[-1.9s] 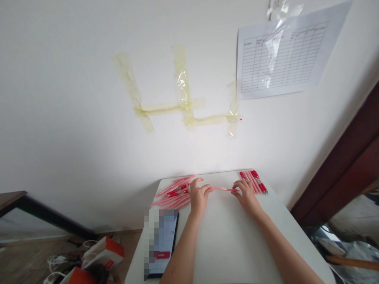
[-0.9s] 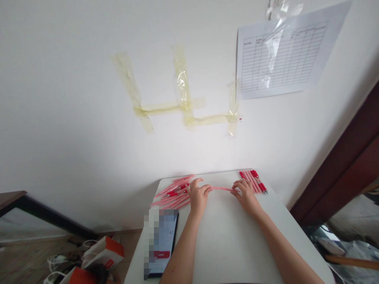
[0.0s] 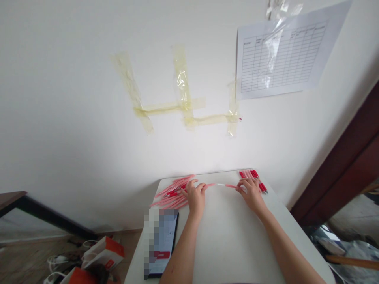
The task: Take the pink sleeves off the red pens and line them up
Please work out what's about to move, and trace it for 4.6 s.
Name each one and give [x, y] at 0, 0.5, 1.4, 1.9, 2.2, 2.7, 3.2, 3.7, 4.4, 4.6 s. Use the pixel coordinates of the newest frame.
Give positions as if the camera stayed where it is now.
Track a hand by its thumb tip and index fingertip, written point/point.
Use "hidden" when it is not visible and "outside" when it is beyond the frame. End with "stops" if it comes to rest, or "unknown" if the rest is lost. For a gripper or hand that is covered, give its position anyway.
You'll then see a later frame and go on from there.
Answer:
white pen refill: [223, 185] [226, 184] [225, 184] [226, 185] [226, 185] [226, 185] [225, 185] [221, 189] [217, 187] [213, 182]
left hand: [205, 187]/[206, 186] [203, 189]/[204, 188] [204, 191]/[203, 187] [205, 188]/[204, 191] [205, 188]/[203, 193] [205, 190]/[203, 193] [208, 190]/[206, 184] [214, 192]/[215, 189] [208, 188]/[210, 189] [203, 187]/[205, 187]

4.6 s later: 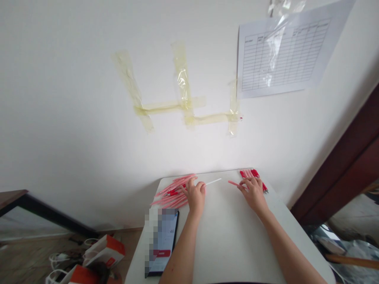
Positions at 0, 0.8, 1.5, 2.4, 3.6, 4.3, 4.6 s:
white pen refill: [213, 181] [212, 180] [213, 181] [221, 189] stops
left hand: [203, 186]/[205, 186] [204, 186]/[205, 186] [205, 186]/[206, 186] [211, 189]/[212, 189] [211, 193]/[210, 192] stops
right hand: [238, 186]/[240, 185] [237, 187]/[242, 190] [237, 188]/[239, 190] [233, 189]/[232, 189] [228, 195]/[231, 197] stops

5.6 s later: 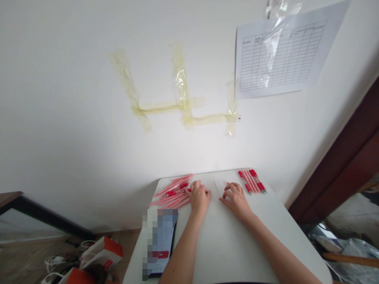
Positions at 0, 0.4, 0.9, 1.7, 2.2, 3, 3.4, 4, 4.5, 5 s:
long pink pen barrel: [228, 185] [232, 187] [232, 188] [224, 192] [225, 188] stops
left hand: [208, 191]/[207, 193] [204, 187]/[203, 187] [204, 188]/[204, 184] [217, 195]/[217, 191] [214, 193]/[214, 190] [211, 192]/[211, 186] [200, 186]/[200, 185] [211, 200]/[209, 195] [213, 197]/[213, 196] [212, 194]/[211, 195]
right hand: [221, 198]/[224, 198] [234, 188]/[234, 187] [237, 189]/[237, 189] [230, 192]/[228, 191] [232, 188]/[232, 183] [231, 189]/[231, 187] [231, 189]/[231, 187] [231, 189]/[232, 188] [231, 189]/[230, 185] [231, 188]/[231, 185]

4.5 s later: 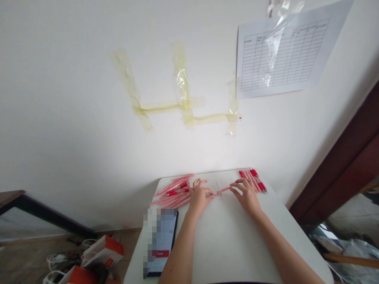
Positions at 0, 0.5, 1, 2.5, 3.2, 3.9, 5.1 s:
left hand: [214, 197]/[214, 196] [213, 194]/[212, 195] [213, 191]/[212, 194] [209, 197]/[206, 192] [208, 193]/[208, 192] [205, 186]/[201, 192] [220, 195]/[219, 192]
right hand: [232, 189]/[230, 185] [232, 188]/[231, 185] [233, 187]/[232, 184] [236, 185]/[237, 183] [234, 189]/[236, 191] [233, 188]/[236, 191] [227, 192]/[226, 191]

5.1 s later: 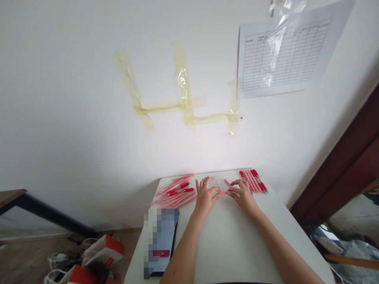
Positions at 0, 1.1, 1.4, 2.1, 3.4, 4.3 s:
left hand: [221, 195]/[220, 192] [218, 192]/[221, 193] [216, 192]/[219, 193] [220, 193]/[220, 192] [202, 191]/[202, 192] [204, 190]/[203, 190]
right hand: [228, 192]/[227, 191] [230, 190]/[228, 189] [230, 190]/[227, 190] [228, 191]/[227, 189] [235, 188]/[233, 184] [234, 188]/[235, 186]

